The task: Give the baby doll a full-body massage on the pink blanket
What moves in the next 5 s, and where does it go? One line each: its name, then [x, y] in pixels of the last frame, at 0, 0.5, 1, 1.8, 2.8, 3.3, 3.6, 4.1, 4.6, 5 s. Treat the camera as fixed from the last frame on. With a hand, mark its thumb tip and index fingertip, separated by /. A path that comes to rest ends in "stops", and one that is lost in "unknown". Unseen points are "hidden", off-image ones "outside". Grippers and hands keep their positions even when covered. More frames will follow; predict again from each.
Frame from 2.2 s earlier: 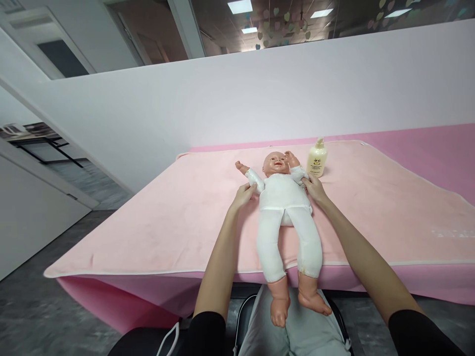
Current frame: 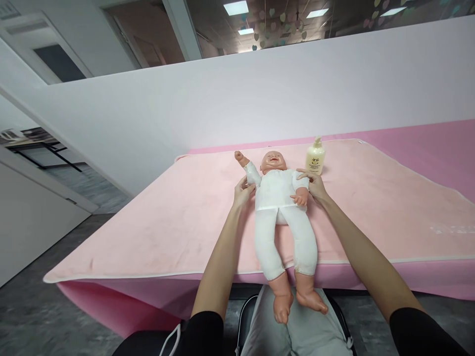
left hand: [257, 185]/[252, 175] [256, 188]/[255, 184] [256, 180]/[256, 182] [255, 180]/[254, 186] [260, 182]/[258, 187] [265, 188]/[261, 178] [263, 186]/[258, 177] [245, 181]/[244, 180] [231, 187]/[222, 183] [220, 187]/[206, 182]

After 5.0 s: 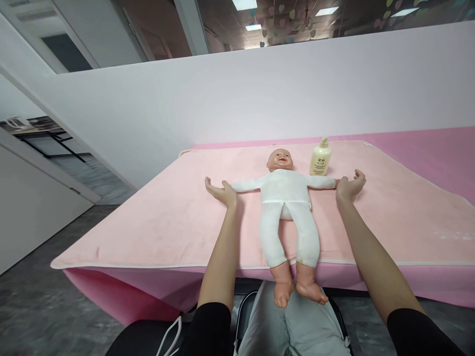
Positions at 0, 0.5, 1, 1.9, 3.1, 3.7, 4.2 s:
left hand: [225, 183]/[211, 177] [291, 225]/[293, 210] [320, 297]/[327, 275] [271, 262]/[263, 244] [281, 201]/[273, 185] [253, 245]/[243, 245] [258, 257]/[257, 267]
right hand: [344, 180]/[352, 171] [310, 189]/[306, 185] [313, 185]/[318, 183] [324, 173]/[326, 172] [298, 185]/[300, 171] [324, 176]/[340, 177] [325, 176]/[344, 178]

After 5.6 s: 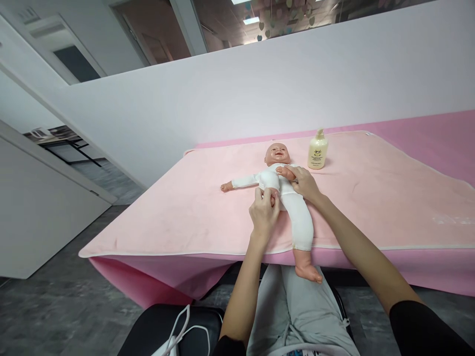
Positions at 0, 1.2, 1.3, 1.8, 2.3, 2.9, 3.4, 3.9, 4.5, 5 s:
left hand: [274, 194]/[272, 197] [259, 236]/[254, 246] [263, 247]/[260, 255] [266, 206]/[263, 213] [265, 230]/[261, 240] [263, 227]/[260, 235] [262, 204]/[259, 208] [269, 249]/[267, 253] [255, 201]/[251, 205] [281, 249]/[281, 250]
right hand: [294, 181]/[284, 167] [317, 165]/[338, 155] [320, 166]/[342, 159] [303, 169]/[314, 149] [295, 178]/[290, 159] [311, 167]/[326, 152] [293, 180]/[286, 163] [313, 169]/[321, 163] [293, 180]/[284, 167] [314, 168]/[318, 167]

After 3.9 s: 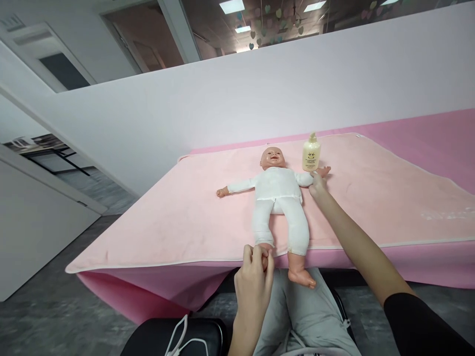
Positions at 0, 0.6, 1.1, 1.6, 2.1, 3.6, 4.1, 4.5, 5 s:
left hand: [267, 254]/[265, 258] [252, 206]/[248, 210] [279, 253]/[279, 254] [264, 207]/[263, 208] [271, 254]/[274, 256] [283, 246]/[283, 245] [279, 218]/[278, 217] [285, 271]/[287, 265] [267, 213]/[266, 210]
right hand: [308, 172]/[316, 166] [289, 184]/[280, 170] [309, 170]/[313, 169] [288, 186]/[278, 174] [308, 172]/[309, 168] [305, 169]/[309, 166] [291, 186]/[279, 173] [306, 171]/[311, 165] [287, 187]/[275, 177]

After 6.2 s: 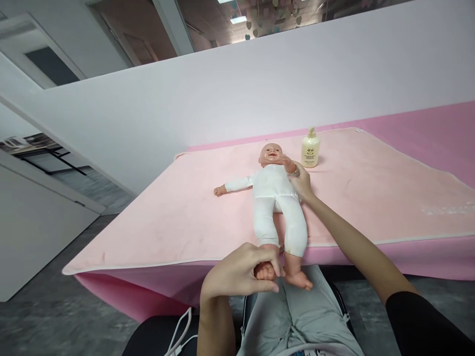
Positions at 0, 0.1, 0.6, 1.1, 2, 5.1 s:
left hand: [283, 297]/[280, 282] [278, 298]/[277, 281] [263, 220]/[263, 219] unknown
right hand: [290, 176]/[286, 164] [296, 171]/[297, 163] [313, 169]/[324, 164] [310, 187]/[311, 179] [308, 229]/[318, 218] [304, 250]/[304, 250]

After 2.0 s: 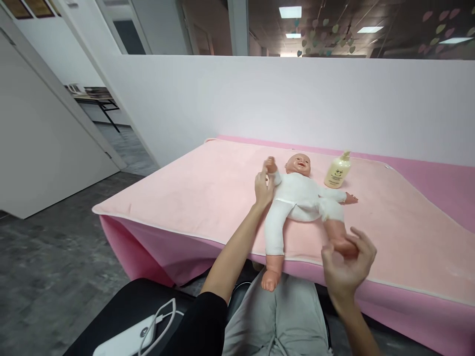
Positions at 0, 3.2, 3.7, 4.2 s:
left hand: [273, 175]/[266, 163] [256, 175]/[249, 172] [280, 184]/[279, 173] unknown
right hand: [327, 243]/[342, 236] [318, 262]/[321, 262] [304, 196]/[305, 193] [323, 223]/[326, 220]

